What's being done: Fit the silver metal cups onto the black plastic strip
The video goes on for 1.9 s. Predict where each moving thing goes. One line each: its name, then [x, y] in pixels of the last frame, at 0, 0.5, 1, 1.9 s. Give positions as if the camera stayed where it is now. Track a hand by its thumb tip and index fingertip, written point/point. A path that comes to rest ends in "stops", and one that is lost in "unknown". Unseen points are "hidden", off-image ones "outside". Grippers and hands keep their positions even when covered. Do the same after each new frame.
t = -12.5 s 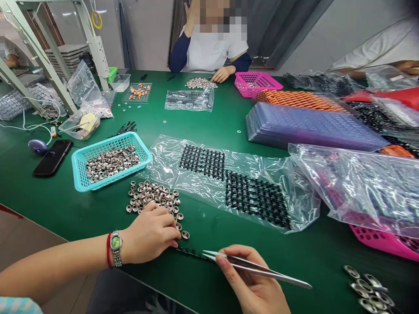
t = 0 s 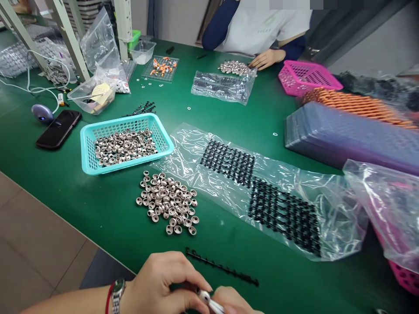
metal tweezers: hidden hidden [266, 289] [242, 272]
left hand: [222, 313]/[214, 298] [226, 313]/[214, 302] [156, 173]/[163, 169] [189, 263]/[188, 271]

